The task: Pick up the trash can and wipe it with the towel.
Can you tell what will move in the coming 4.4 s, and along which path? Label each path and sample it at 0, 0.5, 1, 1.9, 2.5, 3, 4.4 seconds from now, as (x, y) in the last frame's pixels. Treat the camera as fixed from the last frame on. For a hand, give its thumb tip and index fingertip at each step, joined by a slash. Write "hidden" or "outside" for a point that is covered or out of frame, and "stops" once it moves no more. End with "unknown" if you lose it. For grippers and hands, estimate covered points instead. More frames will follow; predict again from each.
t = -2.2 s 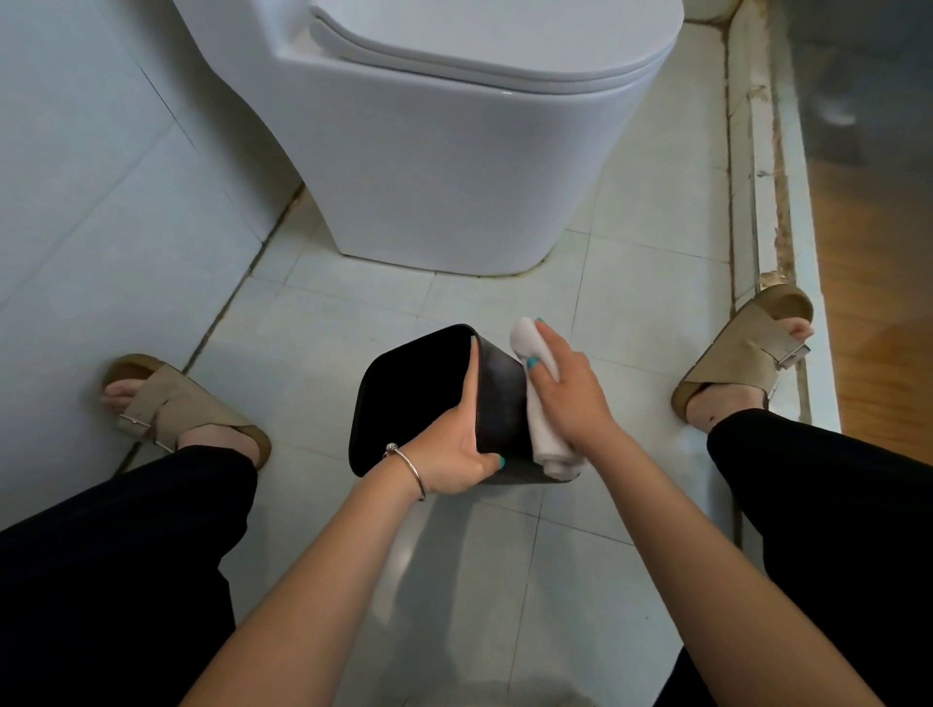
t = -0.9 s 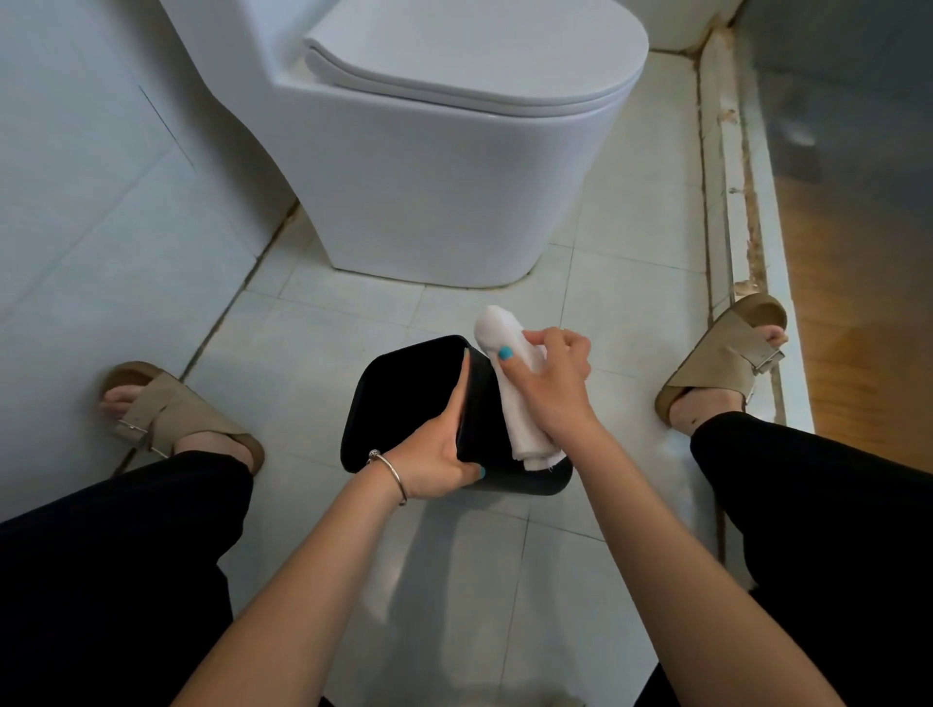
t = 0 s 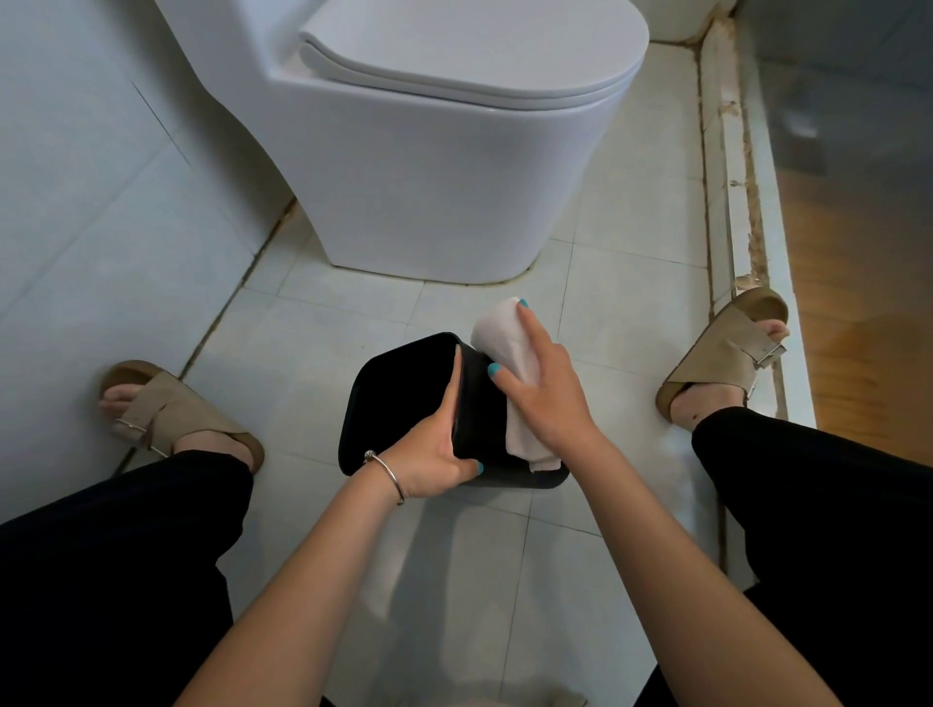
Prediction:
black trash can: (440, 410) (441, 408) (438, 407) (443, 407) (444, 405) (432, 405) (408, 352)
white folded towel: (516, 385) (510, 377) (551, 410) (517, 384) (532, 391) (519, 389) (537, 392)
left hand: (483, 461)/(456, 347) (488, 456)/(467, 337) (487, 446)/(461, 339) (491, 456)/(469, 342) (503, 444)/(479, 332) (485, 447)/(461, 337) (451, 391)/(472, 294)
right hand: (495, 364)/(521, 300) (495, 349)/(512, 285) (553, 386)/(556, 339) (522, 358)/(519, 303) (535, 362)/(548, 311) (523, 364)/(535, 312) (542, 364)/(568, 318)

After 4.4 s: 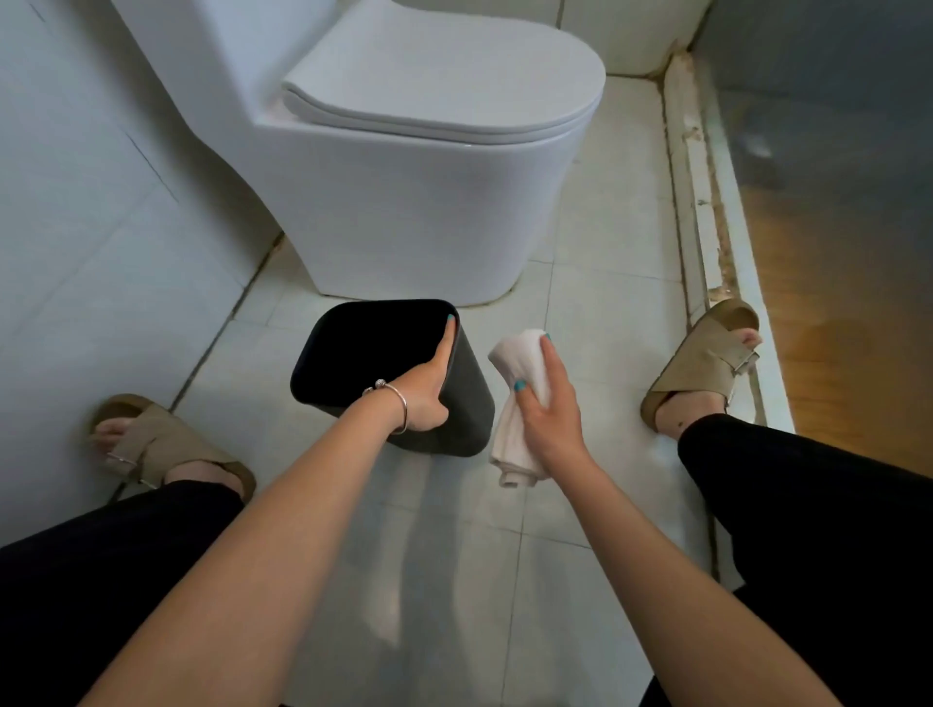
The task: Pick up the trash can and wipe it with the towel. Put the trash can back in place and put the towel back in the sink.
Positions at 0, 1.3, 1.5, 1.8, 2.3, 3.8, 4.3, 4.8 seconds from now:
black trash can: (397, 375) (416, 300) stops
white folded towel: (519, 407) (513, 331) (507, 321) (508, 316) (505, 299) (501, 238) (500, 134) (488, 38)
left hand: (436, 409)/(452, 315) (489, 300)/(482, 221) (483, 289)/(467, 211) (473, 275)/(451, 209) (483, 264)/(468, 174) (520, 178)/(460, 93) (496, 85)/(443, 26) outside
right hand: (523, 379)/(545, 334) (513, 311)/(539, 266) (506, 302)/(533, 258) (505, 296)/(533, 251) (499, 276)/(539, 206) (506, 238)/(529, 166) (521, 138)/(512, 87) (507, 35)/(498, 24)

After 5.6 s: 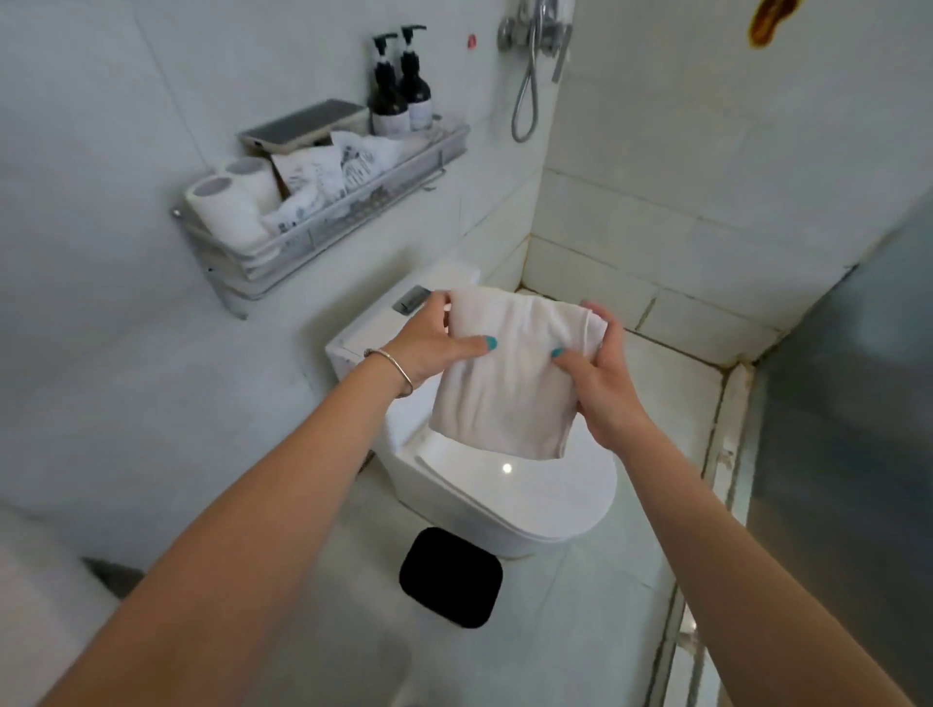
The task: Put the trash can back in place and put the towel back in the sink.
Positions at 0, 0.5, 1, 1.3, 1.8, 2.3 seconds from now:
white folded towel: (513, 372) (344, 387) (73, 502) outside (2, 620) (50, 597)
left hand: (501, 347)/(474, 306) (281, 345)/(293, 297) outside outside outside outside
right hand: (556, 355)/(577, 304) (403, 344)/(385, 260) (141, 464)/(97, 372) (70, 515)/outside (72, 550)/outside (112, 537)/(29, 494)

